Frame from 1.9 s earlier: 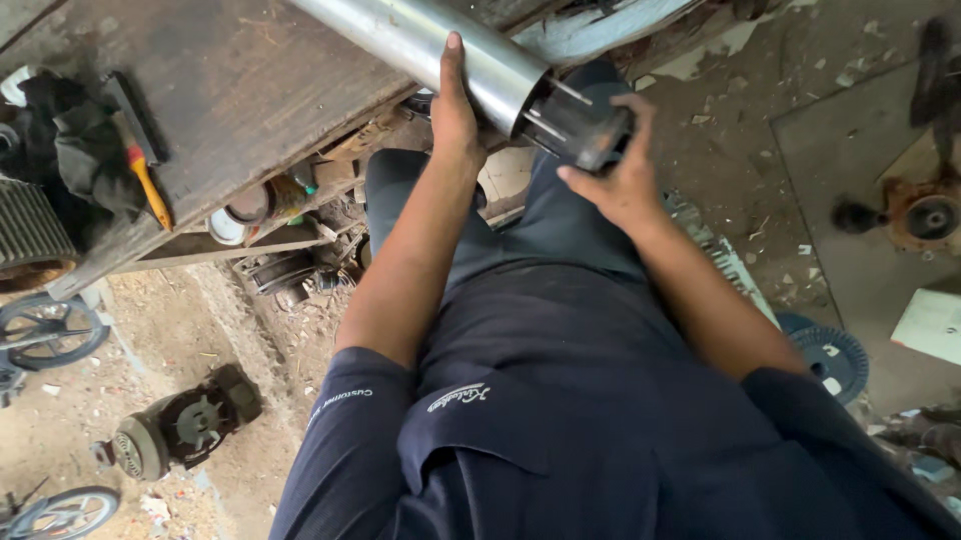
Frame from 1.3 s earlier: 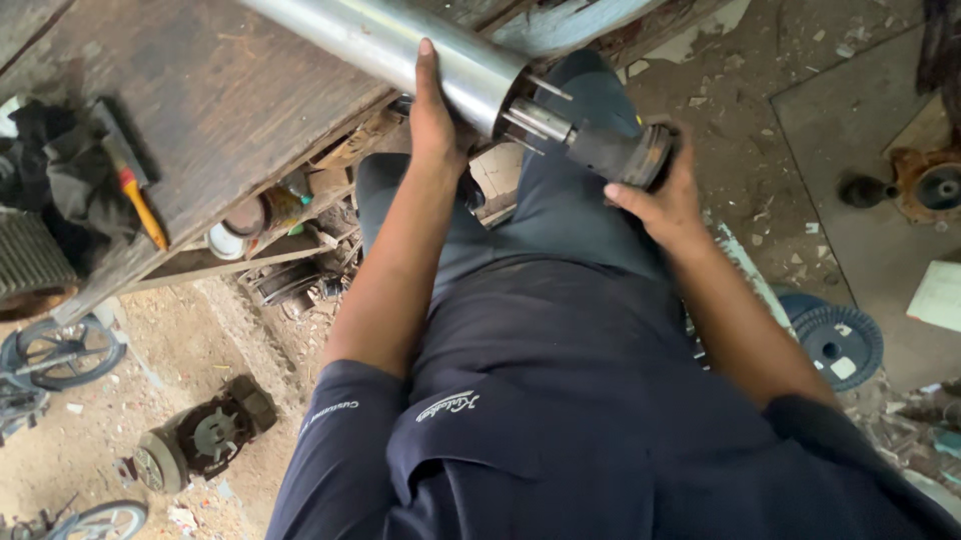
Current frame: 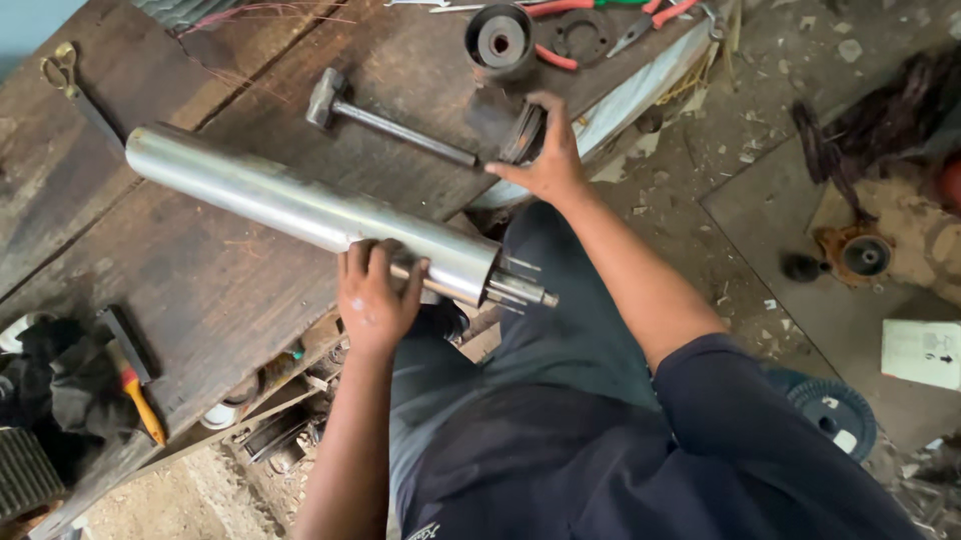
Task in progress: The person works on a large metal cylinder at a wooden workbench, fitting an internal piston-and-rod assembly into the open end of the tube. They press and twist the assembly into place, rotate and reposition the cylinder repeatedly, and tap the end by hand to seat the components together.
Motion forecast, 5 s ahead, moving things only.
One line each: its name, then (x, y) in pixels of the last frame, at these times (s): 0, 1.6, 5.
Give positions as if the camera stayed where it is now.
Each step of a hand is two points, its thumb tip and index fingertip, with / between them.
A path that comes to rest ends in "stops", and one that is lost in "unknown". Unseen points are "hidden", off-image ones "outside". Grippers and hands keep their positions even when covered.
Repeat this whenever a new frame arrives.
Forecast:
long shiny steel cylinder with shaft and studs: (312, 210) (314, 212) (446, 247)
left hand: (424, 259)/(398, 244) (435, 249)/(422, 226) unknown
right hand: (490, 167)/(533, 99) (550, 162)/(581, 127) (548, 257)/(541, 267)

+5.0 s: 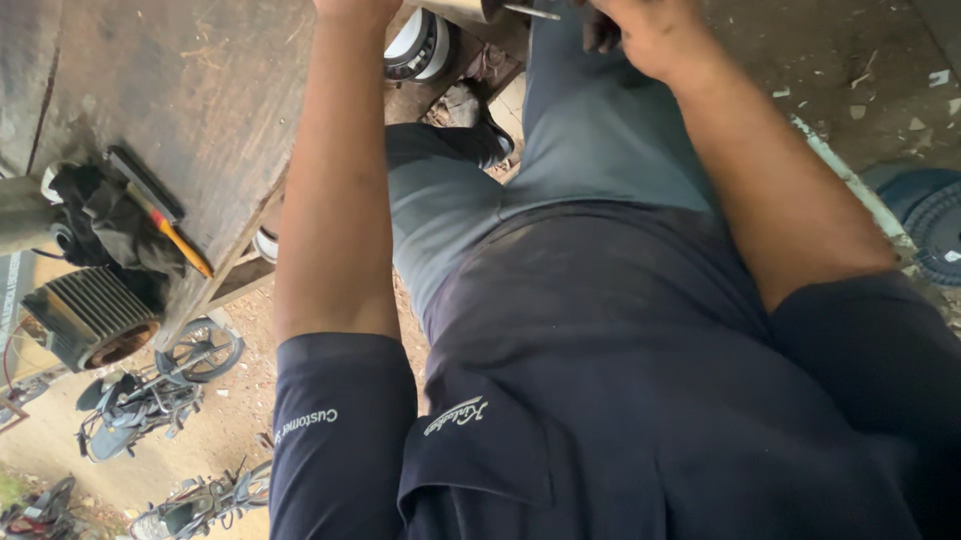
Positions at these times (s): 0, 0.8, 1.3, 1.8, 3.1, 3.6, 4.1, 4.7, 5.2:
long shiny steel cylinder with shaft and studs: (447, 9) outside outside outside outside outside outside outside outside
right hand: (595, 5)/(586, 26) outside (551, 61)/(560, 32) (529, 107)/(538, 59) outside/(561, 8) outside/(562, 6) outside outside outside

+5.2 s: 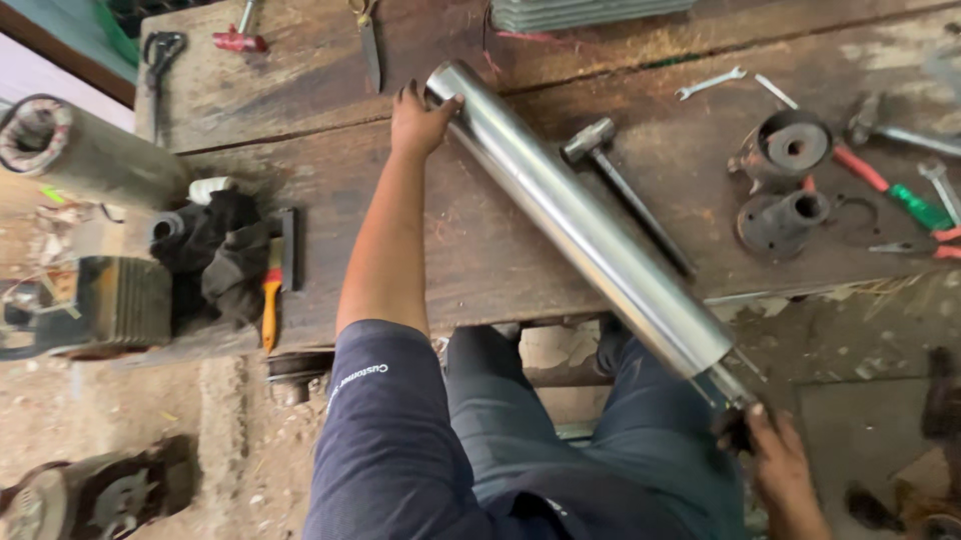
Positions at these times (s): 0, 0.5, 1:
long shiny steel cylinder with shaft and studs: (578, 220) (562, 237) (558, 291)
left hand: (466, 96)/(414, 76) (422, 126)/(388, 128) (396, 199)/(362, 210)
right hand: (758, 405)/(735, 407) (770, 377)/(754, 379) (792, 394)/(784, 395)

